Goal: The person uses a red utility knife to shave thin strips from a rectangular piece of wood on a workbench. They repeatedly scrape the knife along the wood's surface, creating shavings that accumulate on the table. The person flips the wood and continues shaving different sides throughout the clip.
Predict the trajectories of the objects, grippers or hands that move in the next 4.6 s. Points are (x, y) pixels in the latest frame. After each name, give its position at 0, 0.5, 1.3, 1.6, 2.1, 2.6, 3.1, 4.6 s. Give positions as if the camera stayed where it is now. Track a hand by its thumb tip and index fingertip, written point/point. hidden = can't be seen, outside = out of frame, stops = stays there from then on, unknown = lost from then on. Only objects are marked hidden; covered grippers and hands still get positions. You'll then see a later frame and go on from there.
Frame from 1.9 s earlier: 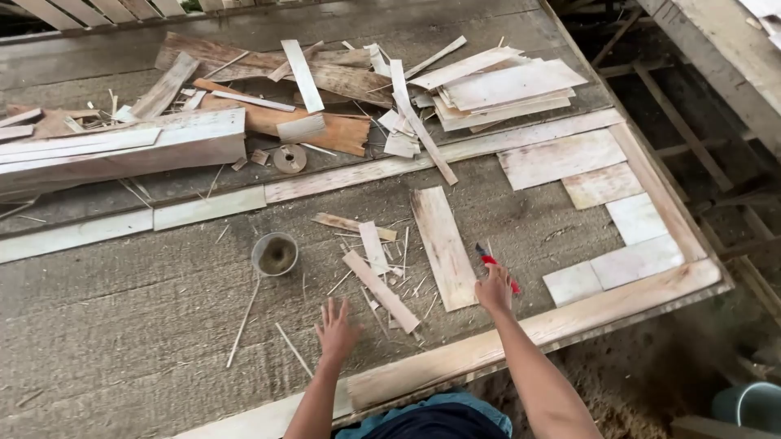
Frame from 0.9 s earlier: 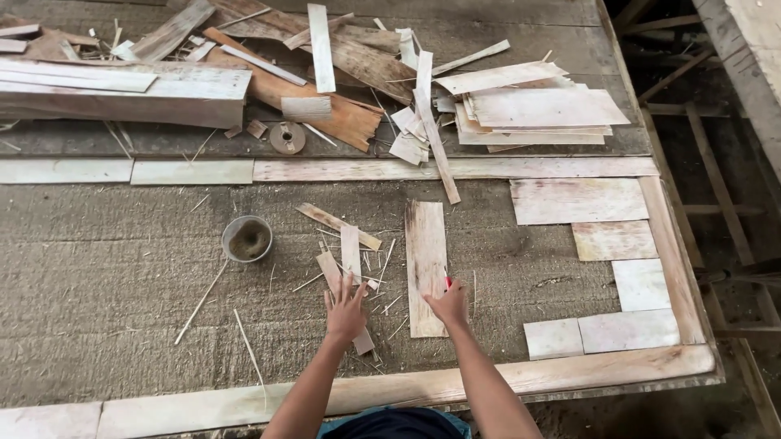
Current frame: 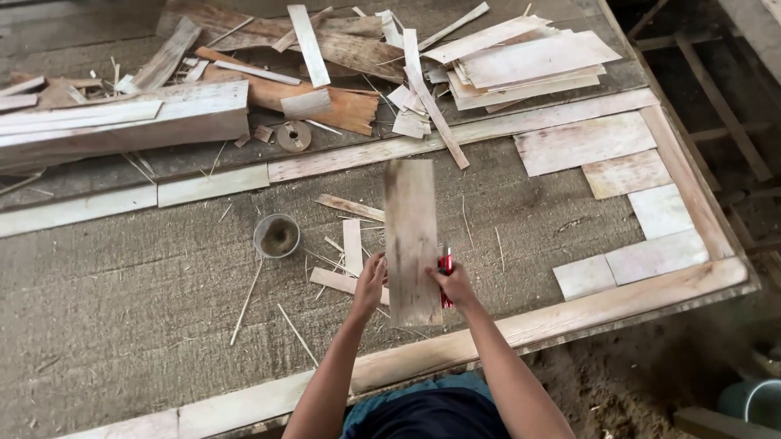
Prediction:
red utility knife: (447, 274) (462, 275) (481, 238) (496, 236) (501, 251) (477, 249) (426, 232) (554, 251)
rectangular wood veneer sheet: (412, 241) (381, 265) (395, 271) (399, 270) (409, 266) (377, 279) (385, 279) (464, 223)
thin wood sliver: (467, 221) (467, 221) (467, 221) (482, 219) (492, 244) (460, 228) hidden hidden
left hand: (384, 259)/(386, 252) (369, 268)/(367, 269) (404, 270)/(382, 279) (406, 268)/(386, 276) (413, 262)/(401, 269) (370, 275)/(390, 276) (352, 249)/(384, 260) (481, 229)/(464, 224)
right hand: (424, 271)/(433, 278) (442, 274)/(445, 275) (471, 246)/(473, 246) (484, 242)/(486, 245) (495, 258)/(495, 258) (467, 237)/(469, 247) (402, 228)/(403, 220) (534, 245)/(539, 242)

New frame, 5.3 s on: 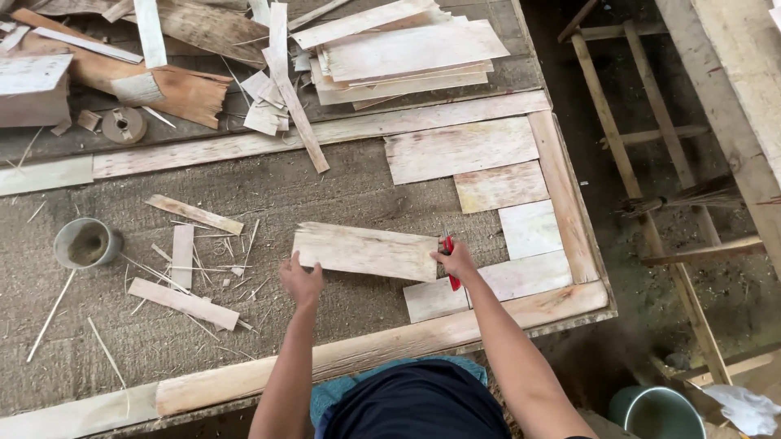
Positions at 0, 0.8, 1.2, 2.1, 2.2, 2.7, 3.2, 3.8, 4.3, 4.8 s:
red utility knife: (451, 261) (452, 261) (449, 261) (382, 291) (383, 298) (354, 307) (260, 306) (264, 303) (250, 301) (294, 304)
rectangular wood veneer sheet: (366, 252) (370, 253) (368, 253) (306, 244) (330, 232) (332, 238) (252, 237) (257, 235) (230, 234) (283, 243)
long pale pink veneer offcut: (183, 304) (183, 304) (183, 304) (183, 304) (183, 304) (175, 296) (137, 296) (124, 293) stops
left hand: (320, 265)/(299, 253) (465, 380)/(485, 364) (424, 377)/(445, 363) (308, 321)/(305, 313) (290, 329)/(291, 314) (246, 338)/(246, 313) (209, 345)/(201, 318) (218, 337)/(217, 315) (238, 360)/(248, 345) (245, 353)/(246, 350)
right hand: (432, 254)/(440, 245) (435, 255)/(441, 249) (432, 255)/(438, 248) (364, 287)/(373, 281) (359, 294)/(372, 284) (330, 299)/(346, 290) (253, 320)/(262, 302) (255, 311)/(266, 297) (234, 306)/(246, 292) (275, 307)/(292, 294)

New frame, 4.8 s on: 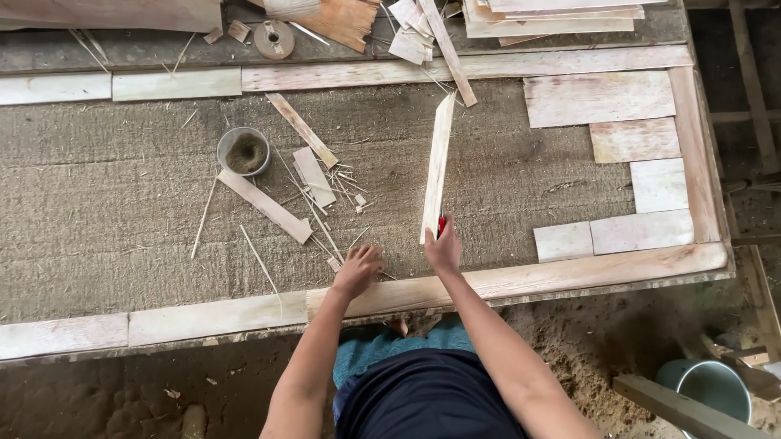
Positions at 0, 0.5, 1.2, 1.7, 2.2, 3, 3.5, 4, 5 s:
red utility knife: (442, 228) (467, 241) (534, 241) (549, 246) (559, 250) (550, 243) (541, 233) (515, 208) (437, 140)
rectangular wood veneer sheet: (437, 168) (410, 182) (447, 233) (450, 249) (463, 250) (460, 230) (437, 217) (432, 200) (424, 201)
left hand: (378, 274)/(378, 271) (324, 230)/(319, 219) (391, 232)/(367, 217) (397, 262)/(377, 250) (403, 268)/(388, 253) (413, 234)/(380, 229) (415, 201)/(391, 199) (417, 165)/(396, 159) (432, 182)/(427, 154)
right hand: (425, 229)/(438, 219) (437, 236)/(451, 225) (517, 222)/(522, 221) (527, 241)/(527, 237) (541, 244)/(538, 240) (526, 235)/(529, 233) (528, 216)/(527, 215) (503, 199)/(502, 198) (429, 152)/(438, 151)

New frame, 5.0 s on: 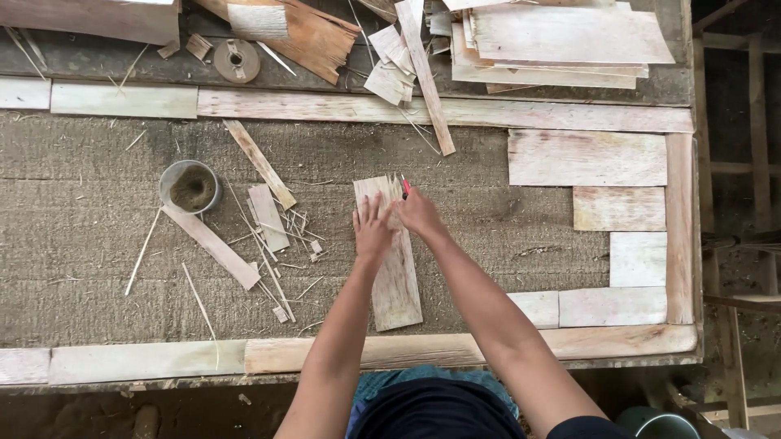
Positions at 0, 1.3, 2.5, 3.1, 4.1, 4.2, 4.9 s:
red utility knife: (406, 193) (397, 192) (403, 222) (401, 222) (406, 242) (407, 242) (407, 235)
left hand: (400, 232)/(397, 202) (398, 232)/(394, 206) (394, 234)/(395, 203) (390, 243)/(393, 212) (395, 242)/(394, 211) (396, 242)/(394, 211) (393, 257)/(398, 225)
right hand: (396, 207)/(408, 203) (384, 209)/(399, 204) (387, 242)/(402, 236) (389, 238)/(400, 234) (393, 251)/(403, 252) stops

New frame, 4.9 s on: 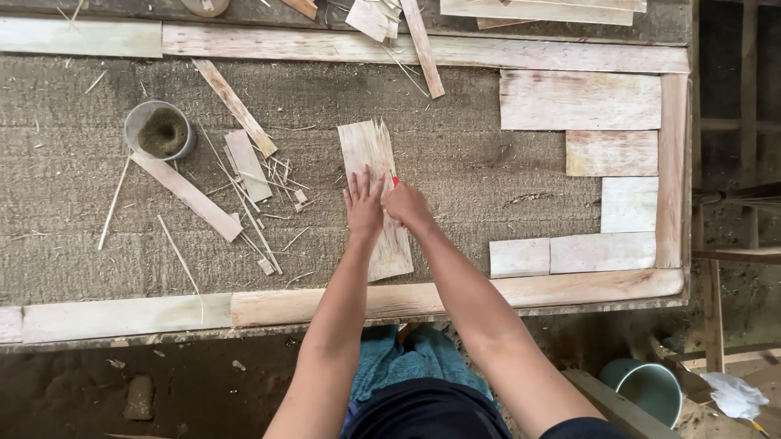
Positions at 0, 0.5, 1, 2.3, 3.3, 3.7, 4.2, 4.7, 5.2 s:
red utility knife: (395, 184) (396, 194) (398, 205) (403, 227) (406, 237) (408, 246) (408, 257) (410, 264) (414, 282)
left hand: (382, 210)/(385, 176) (380, 208)/(384, 177) (383, 210)/(382, 177) (385, 228)/(387, 196) (393, 241)/(392, 210) stops
right hand: (385, 202)/(392, 207) (380, 210)/(395, 207) (387, 220)/(394, 220) (393, 239)/(403, 237) (393, 248)/(405, 244) (400, 260)/(406, 256) (401, 273)/(406, 269) (402, 279)/(406, 277) (402, 298)/(409, 294)

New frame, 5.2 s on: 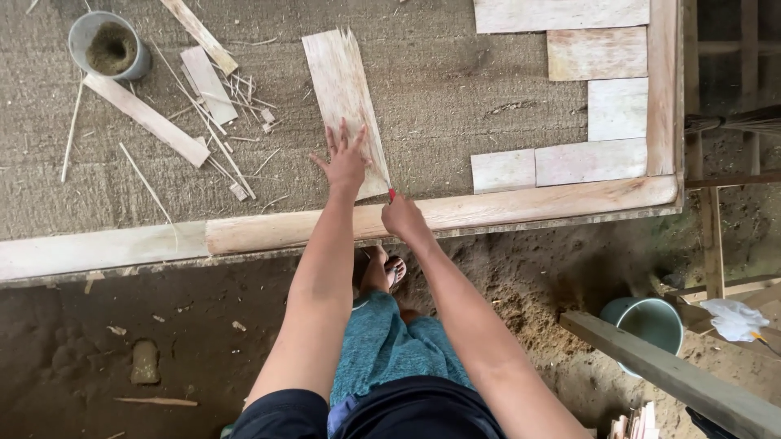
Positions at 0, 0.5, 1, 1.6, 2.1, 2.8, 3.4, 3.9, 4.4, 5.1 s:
red utility knife: (393, 196) (404, 220) (396, 145) (391, 132) (385, 92) (428, 118) (392, 133) (355, 117) (355, 129) (382, 126)
rectangular wood veneer sheet: (347, 116) (346, 113) (347, 118) (349, 83) (334, 26) (247, 23) (275, 62) (268, 76) (302, 68) (343, 52)
long thin veneer strip: hidden hidden hidden hidden outside (455, 68) (368, 70) (251, 45) stops
left hand: (370, 160)/(365, 125) (370, 157)/(363, 123) (363, 154)/(355, 128) (343, 112)/(326, 106) (336, 79)/(326, 65) (275, 63)/(255, 51) (284, 103)/(271, 87) (261, 99)/(265, 96) (259, 93)/(280, 96) (309, 124)/(315, 109)
right hand: (380, 211)/(389, 212) (383, 216)/(393, 222) (381, 150)/(389, 152) (369, 127)/(378, 131) (361, 79)/(367, 91) (421, 95)/(430, 104) (370, 128)/(380, 125) (330, 117)/(335, 112) (333, 133)/(341, 126) (357, 127)/(367, 122)

